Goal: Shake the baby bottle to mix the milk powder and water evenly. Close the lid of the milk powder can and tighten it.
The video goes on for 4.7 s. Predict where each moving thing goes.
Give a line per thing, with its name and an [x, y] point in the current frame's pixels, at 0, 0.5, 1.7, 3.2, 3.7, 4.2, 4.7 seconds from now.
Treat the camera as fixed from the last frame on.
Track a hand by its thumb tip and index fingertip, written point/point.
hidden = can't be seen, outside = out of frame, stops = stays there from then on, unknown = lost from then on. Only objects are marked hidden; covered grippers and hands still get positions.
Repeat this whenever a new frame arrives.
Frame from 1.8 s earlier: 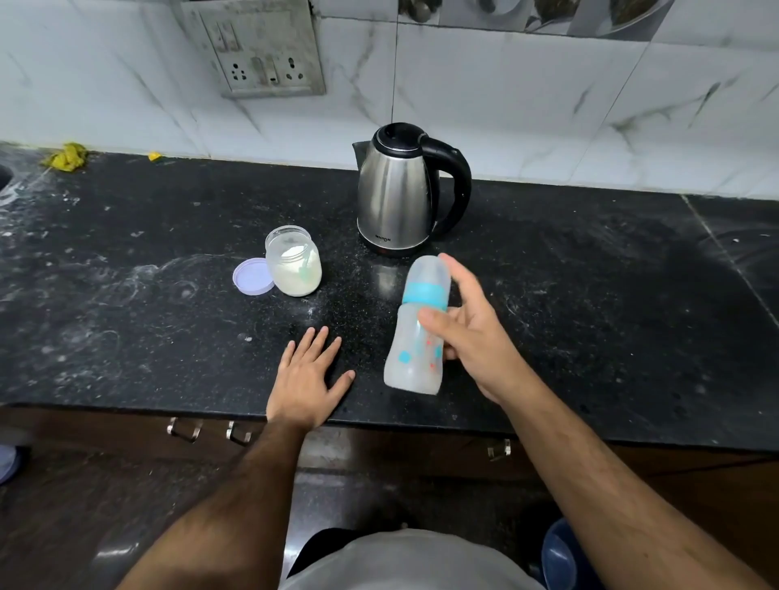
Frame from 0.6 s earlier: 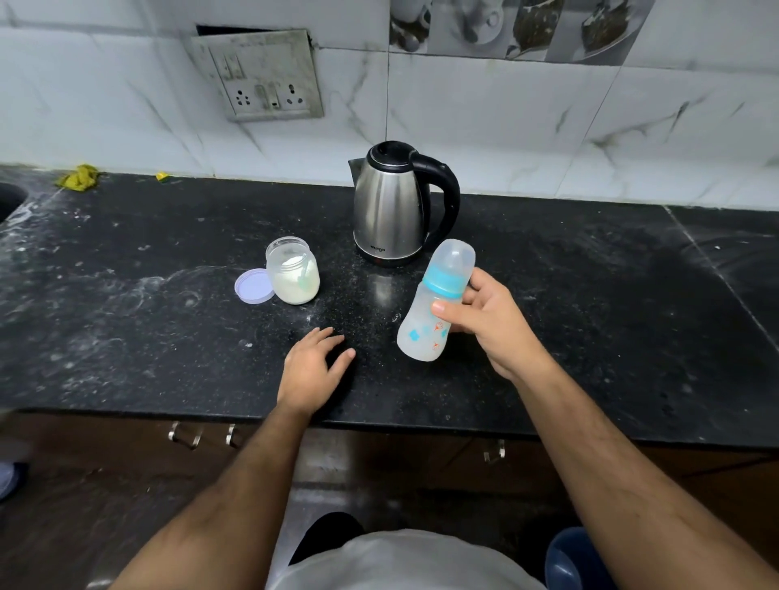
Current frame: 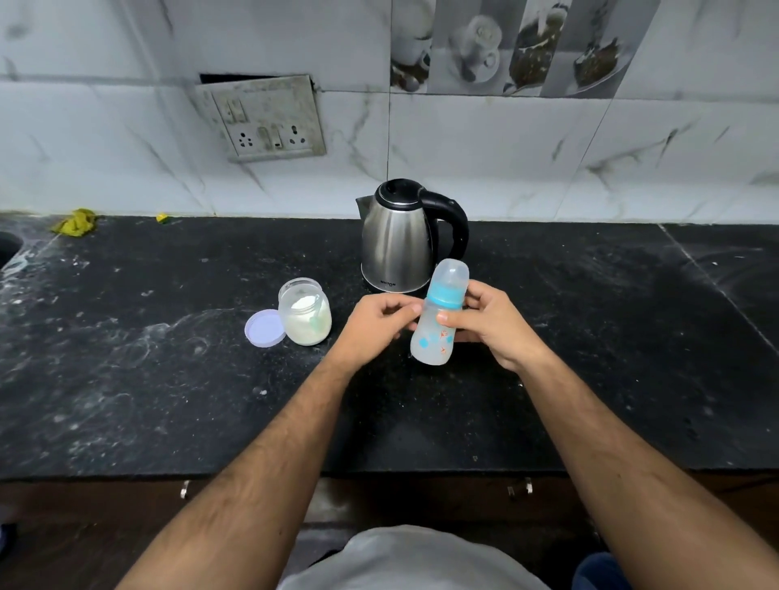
baby bottle with blue collar: [439, 313] [428, 302] [434, 287] stops
clear milk powder jar: [304, 313] [304, 313] [304, 313] [304, 308] [346, 322] [359, 323] [347, 323]
lavender jar lid: [264, 327] [264, 327] [264, 327] [274, 324] [295, 300] [345, 276] [342, 284]
left hand: [416, 309]/[427, 304] [406, 313]/[421, 299] [416, 307]/[419, 289] [278, 342]/[272, 299] [291, 281]/[299, 289] [336, 280]/[334, 266] [339, 294]/[345, 276]
right hand: [439, 319]/[437, 291] [430, 322]/[427, 290] [443, 302]/[451, 276] [288, 332]/[313, 293] [328, 345]/[361, 308] [337, 335]/[363, 307] [325, 332]/[349, 307]

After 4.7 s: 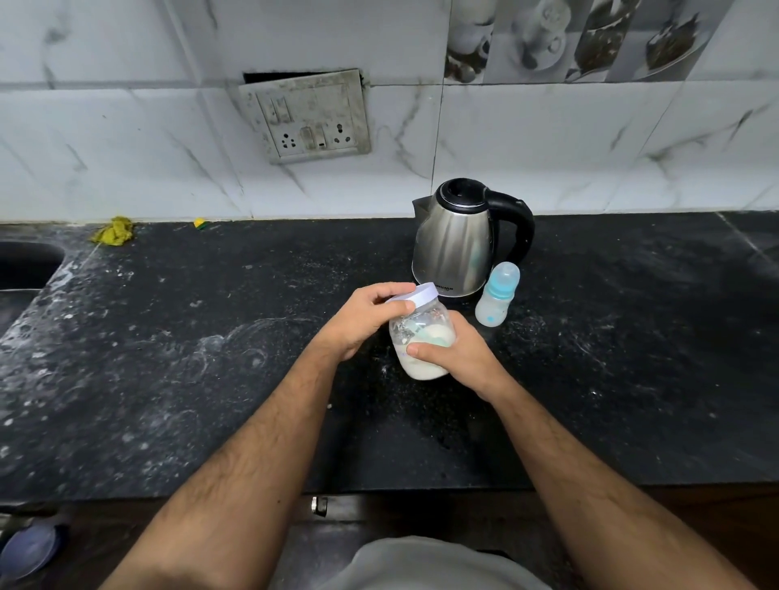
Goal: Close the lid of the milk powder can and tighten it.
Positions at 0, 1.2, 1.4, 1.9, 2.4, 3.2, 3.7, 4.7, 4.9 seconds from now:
lavender jar lid: [414, 297] [414, 291] [412, 293] [412, 297] [410, 298] [404, 290] [412, 291] [429, 295] [429, 295]
left hand: [414, 308]/[418, 288] [411, 287]/[416, 275] [421, 275]/[429, 282] [415, 290]/[430, 283] [423, 284]/[440, 280] [412, 276]/[417, 265] [409, 270]/[416, 266] [438, 291]/[442, 281] [438, 290]/[438, 274]
right hand: [405, 350]/[421, 319] [406, 339]/[405, 318] [395, 342]/[412, 315] [408, 341]/[402, 326] [402, 341]/[405, 316] [396, 335]/[394, 311] [402, 334]/[402, 309] [416, 339]/[408, 315] [419, 338]/[409, 316]

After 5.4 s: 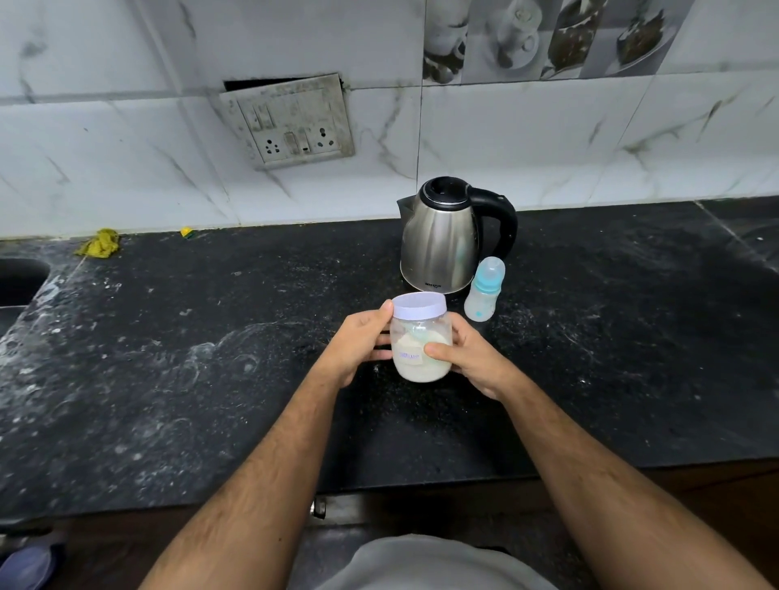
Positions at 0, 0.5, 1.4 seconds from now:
clear milk powder jar: [421, 343] [423, 318] [422, 304]
lavender jar lid: [419, 305] [423, 290] [424, 284]
left hand: [390, 302]/[409, 319] [404, 292]/[411, 300] [410, 292]/[403, 285]
right hand: [423, 351]/[423, 324] [438, 337]/[441, 308] [435, 324]/[443, 280]

